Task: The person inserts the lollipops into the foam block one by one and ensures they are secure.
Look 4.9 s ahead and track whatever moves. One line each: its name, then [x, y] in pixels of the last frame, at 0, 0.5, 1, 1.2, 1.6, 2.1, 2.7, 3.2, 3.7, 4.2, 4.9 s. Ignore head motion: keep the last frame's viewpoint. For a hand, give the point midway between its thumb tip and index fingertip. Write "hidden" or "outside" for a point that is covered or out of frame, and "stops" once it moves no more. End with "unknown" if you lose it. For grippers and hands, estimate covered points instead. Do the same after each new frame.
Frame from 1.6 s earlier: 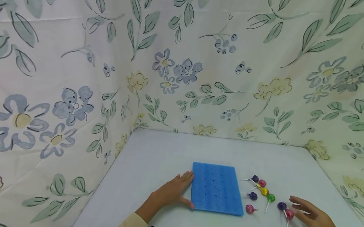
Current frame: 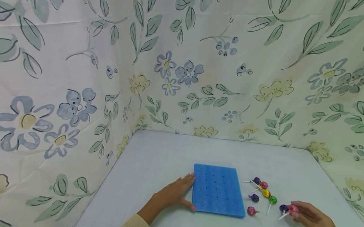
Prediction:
red-pink wrapped lollipop: hidden [287, 197] [272, 188] [268, 186] [258, 182] [243, 175] [227, 171] [217, 168] [211, 166] [208, 167] [207, 168]

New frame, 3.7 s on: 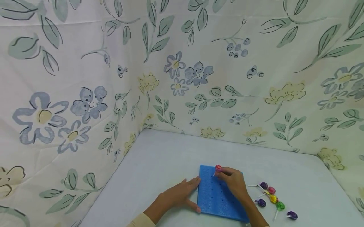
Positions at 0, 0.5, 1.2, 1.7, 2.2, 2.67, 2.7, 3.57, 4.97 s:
right hand: [216, 173] [214, 173] [212, 175] [217, 175] [231, 179] [243, 185] [244, 185] [284, 196] unknown

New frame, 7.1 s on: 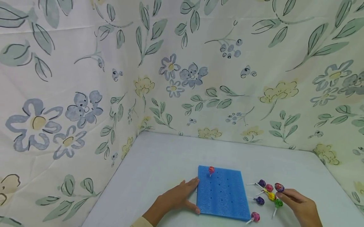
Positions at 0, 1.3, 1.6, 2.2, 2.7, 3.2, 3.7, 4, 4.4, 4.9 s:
dark purple and red lollipop: [279, 188] [252, 180] [247, 179] [234, 177] [224, 176] [218, 175] [215, 174] [214, 174] stops
right hand: [278, 193] [248, 184] [244, 184] [231, 182] [222, 182] [216, 180] [213, 180] stops

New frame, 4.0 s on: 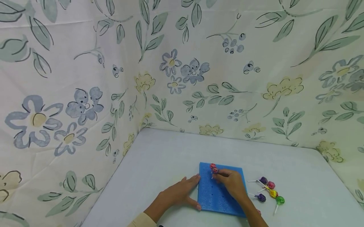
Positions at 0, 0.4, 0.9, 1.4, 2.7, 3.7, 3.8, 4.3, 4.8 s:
right hand: [213, 177] [212, 178] [213, 179] [215, 179] [237, 182] [257, 193] [258, 195] [260, 205] [258, 208]

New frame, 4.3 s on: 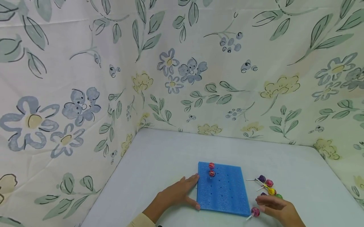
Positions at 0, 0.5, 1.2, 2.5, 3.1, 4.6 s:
pink wrapped lollipop: [255, 212] [255, 212] [255, 213] [254, 196] [248, 190] [231, 184]
right hand: [258, 203] [257, 207] [254, 212] [252, 195] [245, 191] [229, 188]

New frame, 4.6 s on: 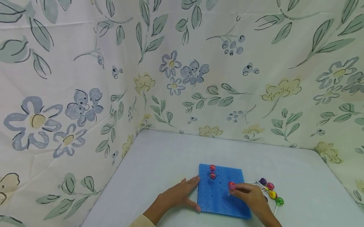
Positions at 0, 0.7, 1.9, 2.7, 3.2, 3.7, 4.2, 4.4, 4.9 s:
pink wrapped lollipop: [232, 186] [225, 183] [216, 181] [214, 183] stops
right hand: [230, 191] [223, 187] [215, 185] [213, 189] [214, 188] [217, 188] [226, 188] [232, 188] [248, 186]

